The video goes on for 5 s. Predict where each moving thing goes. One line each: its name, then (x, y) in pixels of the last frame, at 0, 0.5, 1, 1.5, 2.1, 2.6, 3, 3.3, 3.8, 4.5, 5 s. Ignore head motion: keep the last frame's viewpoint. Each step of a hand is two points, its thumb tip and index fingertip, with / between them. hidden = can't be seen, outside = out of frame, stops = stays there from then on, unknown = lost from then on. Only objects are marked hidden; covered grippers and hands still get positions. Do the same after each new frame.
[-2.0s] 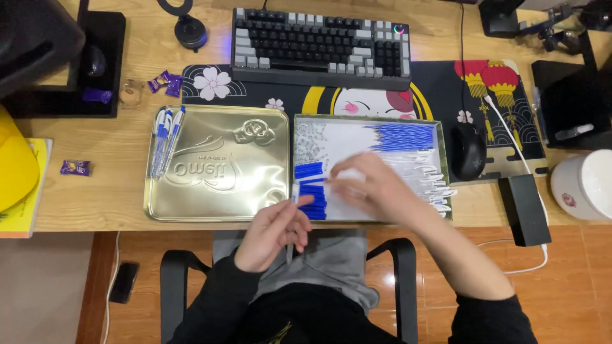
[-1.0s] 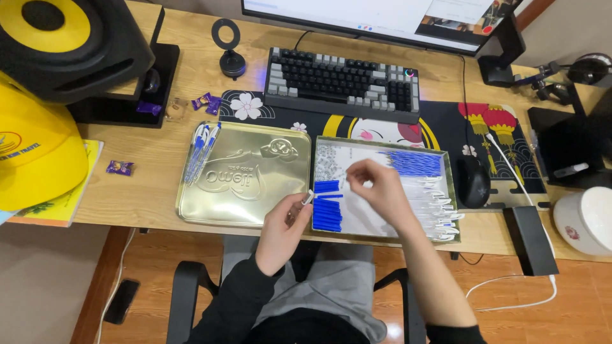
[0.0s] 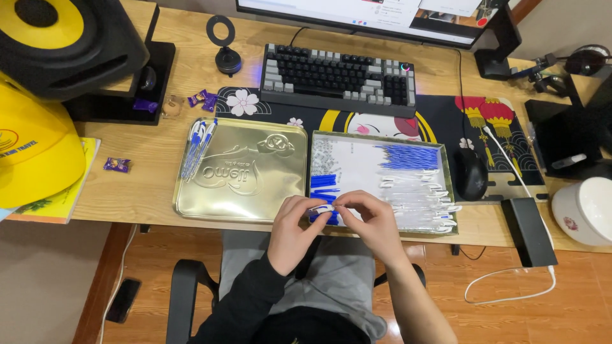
clear pen barrel with white clip: (319, 210) (321, 209) (314, 204) (312, 197) (319, 204) (332, 217) (325, 215) (304, 205) (285, 191) (285, 185) (309, 198)
thin blue ink refill: hidden hidden hidden (416, 153) (379, 192) (388, 190) (355, 201) hidden hidden hidden hidden
short blue pen plunger: hidden hidden hidden hidden hidden hidden hidden hidden (322, 175) (328, 160) (328, 197)
left hand: (327, 214)/(325, 202) (332, 213)/(330, 202) (325, 208)/(322, 199) (323, 200)/(318, 191) (336, 203)/(339, 196) (348, 217)/(354, 208) (336, 216)/(341, 207) (317, 204)/(320, 194) (297, 190)/(301, 179) (297, 184)/(301, 174) (322, 196)/(326, 187)
right hand: (336, 210)/(336, 204) (353, 194)/(346, 184) (413, 154)/(411, 152) (406, 154)/(405, 141) (373, 191)/(367, 186) (384, 192)/(387, 180) (344, 208)/(345, 203) (335, 179)/(332, 176) (337, 180)/(336, 176) (343, 167)/(340, 162) (329, 213)/(318, 200)

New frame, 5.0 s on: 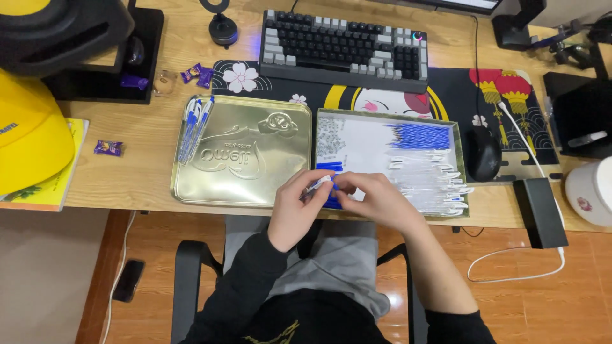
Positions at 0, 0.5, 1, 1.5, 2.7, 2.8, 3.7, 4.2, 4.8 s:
clear pen barrel with white clip: (317, 185) (326, 216) (328, 235) (328, 237) (324, 243) (323, 243) (320, 242) (326, 219) (321, 213)
short blue pen plunger: (336, 183) (358, 205) (355, 225) (354, 231) hidden hidden hidden hidden hidden
left hand: (330, 183)/(334, 173) (341, 211)/(346, 206) (343, 231)/(343, 224) (343, 233)/(343, 225) (329, 227)/(331, 223) (328, 227)/(332, 224) (324, 217)/(331, 223) (326, 189)/(342, 213) (329, 184)/(324, 205)
right hand: (337, 200)/(325, 186) (353, 206)/(352, 198) (357, 223)/(361, 210) (354, 229)/(355, 221) (332, 256)/(328, 231) (329, 259)/(329, 230) (324, 221)/(328, 201) (329, 232)/(331, 219) (326, 226)/(337, 207)

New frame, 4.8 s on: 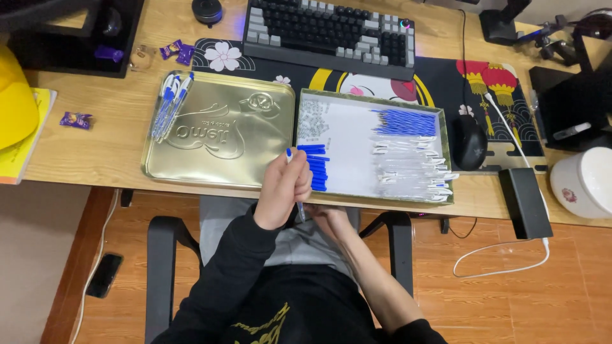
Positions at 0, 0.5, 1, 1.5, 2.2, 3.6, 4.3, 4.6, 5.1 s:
clear pen barrel with white clip: (295, 185) (230, 105) hidden hidden hidden hidden hidden hidden hidden
clear pen barrel with white clip: hidden hidden hidden hidden (402, 143) (288, 192) (324, 203) (321, 195) (319, 194)
left hand: (304, 154)/(298, 176) (239, 108)/(225, 70) (181, 93)/(174, 85) (223, 111)/(216, 101) (275, 162)/(283, 157) (294, 184)/(302, 178) (327, 211)/(333, 193) (322, 203)/(328, 188) (322, 199)/(329, 185)
right hand: (306, 211)/(318, 191) (313, 197)/(316, 189) (311, 199)/(307, 193) (416, 177)/(410, 178) (378, 140)/(378, 135) (338, 152)/(336, 150) (346, 168)/(340, 160) (339, 185)/(339, 176) (335, 187)/(336, 182)

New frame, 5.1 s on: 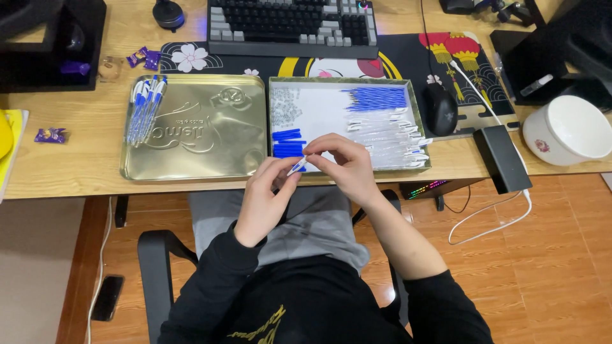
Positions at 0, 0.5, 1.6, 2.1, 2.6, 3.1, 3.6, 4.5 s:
clear pen barrel with white clip: (294, 169) (285, 169) (288, 171) (281, 171) (286, 175) (282, 175) (279, 173) (278, 178)
black computer mouse: (440, 109) (440, 109) (440, 109) (447, 98) (432, 97) (432, 97) (433, 104) (433, 104)
left hand: (297, 174)/(301, 159) (289, 175)/(293, 161) (290, 179)/(295, 166) (283, 177)/(287, 166) (289, 183)/(293, 170) (284, 182)/(288, 171) (282, 180)/(287, 168) (285, 179)/(284, 174)
right hand: (305, 158)/(305, 152) (340, 105)/(338, 100) (380, 94)/(379, 89) (437, 82)/(449, 71) (423, 94)/(431, 79) (421, 93)/(429, 79) (429, 77)/(443, 58) (376, 93)/(376, 80)

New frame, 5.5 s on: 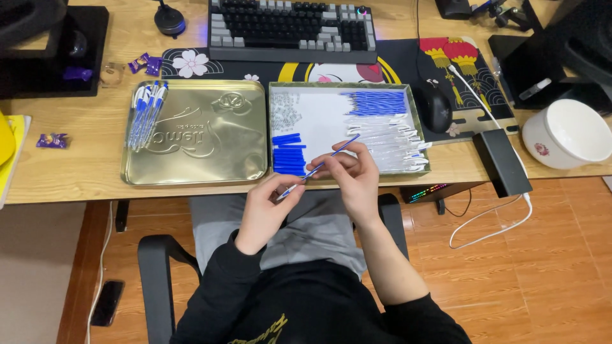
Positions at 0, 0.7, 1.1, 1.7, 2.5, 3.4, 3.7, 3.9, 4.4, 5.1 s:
clear pen barrel with white clip: (287, 192) (262, 193) (265, 198) (263, 197) (286, 200) (285, 198) (286, 198) (288, 198) (290, 200) (297, 193)
short blue pen plunger: hidden (282, 140) (282, 140) (286, 140) (305, 188) (304, 185) (302, 186) (303, 187) (302, 184) hidden
left hand: (302, 187)/(304, 181) (278, 186)/(280, 179) (283, 187)/(287, 181) (280, 189)/(282, 182) (297, 195)/(302, 189) (298, 193)/(301, 181) (300, 193)/(297, 187) (302, 194)/(299, 188) (301, 196)/(300, 185) (298, 198)/(296, 179)
right hand: (328, 158)/(335, 146) (363, 107)/(352, 104) (307, 142)/(304, 141) (297, 139)/(293, 135) (308, 183)/(304, 178) (306, 185)/(301, 176) (305, 186)/(304, 174) (306, 187)/(305, 175) (303, 189)/(304, 177) (321, 179)/(321, 176)

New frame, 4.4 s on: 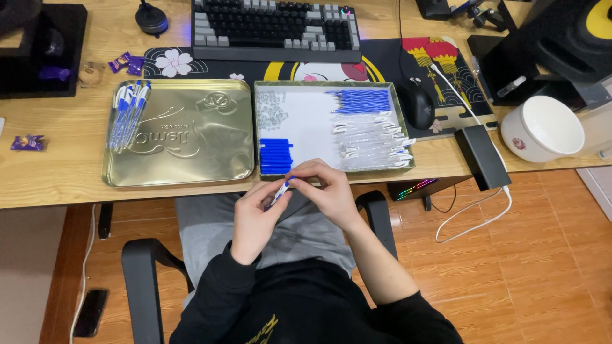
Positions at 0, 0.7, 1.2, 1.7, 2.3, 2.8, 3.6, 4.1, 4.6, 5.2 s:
clear pen barrel with white clip: (277, 196) (283, 190) (275, 184) (276, 178) (273, 180) (284, 177) (199, 137) (136, 105) (144, 101) (136, 112)
left hand: (288, 193)/(287, 182) (285, 194)/(282, 175) (281, 184)/(271, 161) (284, 181)/(277, 171) (279, 181)/(273, 162) (288, 182)/(284, 174) (198, 146)/(199, 138) (159, 120)/(165, 125) (159, 113)/(149, 107) (231, 181)/(231, 177)
right hand: (290, 185)/(290, 173) (308, 175)/(307, 171) (312, 186)/(303, 171) (318, 188)/(312, 165) (313, 190)/(302, 170) (325, 190)/(312, 169) (343, 179)/(331, 163) (354, 176)/(341, 164) (367, 140)/(363, 135) (362, 140)/(360, 137)

